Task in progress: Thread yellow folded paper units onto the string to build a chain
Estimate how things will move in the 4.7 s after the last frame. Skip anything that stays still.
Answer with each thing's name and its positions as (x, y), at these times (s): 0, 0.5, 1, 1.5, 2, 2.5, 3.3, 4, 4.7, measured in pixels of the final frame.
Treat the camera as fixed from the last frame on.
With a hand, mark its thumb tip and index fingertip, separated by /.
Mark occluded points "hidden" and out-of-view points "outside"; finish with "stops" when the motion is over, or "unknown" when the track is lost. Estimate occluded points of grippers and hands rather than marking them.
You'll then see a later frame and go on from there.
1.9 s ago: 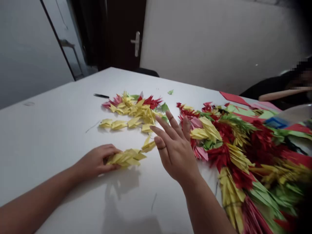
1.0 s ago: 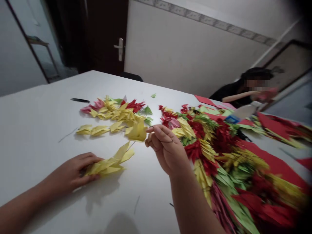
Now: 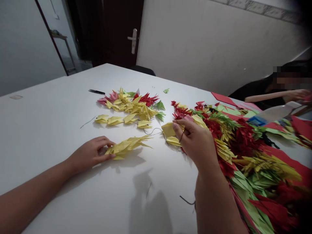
string of yellow folded paper cranes: (131, 145) (130, 150) (123, 147) (123, 155) (130, 157) (126, 157) (126, 158) (120, 155) (113, 153)
left hand: (115, 154)/(115, 148) (108, 152)/(115, 145) (106, 140)/(109, 137) (114, 155)/(116, 139) (114, 161)/(118, 151) (114, 161)/(119, 151) (105, 156)/(111, 145) (91, 145)/(99, 142) (96, 142)/(96, 147)
right hand: (173, 124)/(172, 123) (171, 136)/(173, 142) (183, 140)/(188, 145) (137, 163)/(139, 141) (151, 156)/(152, 147) (129, 163)/(130, 152) (154, 151)/(152, 144) (137, 170)/(135, 159) (116, 148)/(110, 147)

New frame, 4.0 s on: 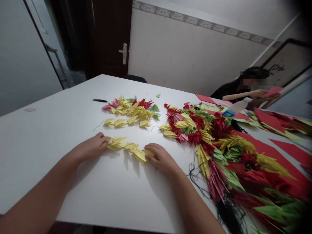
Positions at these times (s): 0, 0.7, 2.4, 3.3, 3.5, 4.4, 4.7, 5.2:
string of yellow folded paper cranes: (131, 148) (125, 146) (146, 147) (144, 148) (144, 147) (145, 149) (146, 146) (146, 146)
right hand: (146, 156)/(143, 149) (128, 142)/(122, 142) (149, 131)/(152, 135) (154, 132)/(156, 131) (152, 140)/(154, 137) (157, 129)/(155, 129) (149, 133)/(150, 137) (148, 133)/(150, 138)

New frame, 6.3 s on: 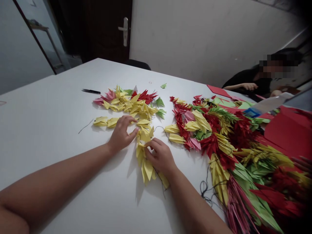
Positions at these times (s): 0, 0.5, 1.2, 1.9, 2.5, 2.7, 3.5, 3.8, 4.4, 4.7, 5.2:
string of yellow folded paper cranes: (144, 156) (148, 158) (149, 150) (146, 148) (146, 147) (146, 148) (146, 147) (146, 147) (143, 144) (144, 145) (144, 147)
left hand: (137, 129)/(137, 124) (148, 150)/(148, 139) (143, 135)/(135, 139) (144, 137)/(139, 140) (147, 138)/(139, 140) (146, 137)/(140, 140) (146, 134)/(139, 138) (145, 134)/(138, 138) (144, 134)/(140, 128) (144, 134)/(141, 133) (142, 134)/(142, 132)
right hand: (146, 149)/(144, 148) (150, 145)/(145, 144) (151, 138)/(152, 147) (147, 139)/(149, 144) (150, 136)/(150, 143) (151, 136)/(151, 142) (148, 139)/(151, 144) (156, 140)/(162, 136) (146, 145)/(144, 145) (149, 150)/(144, 144) (138, 156)/(140, 146)

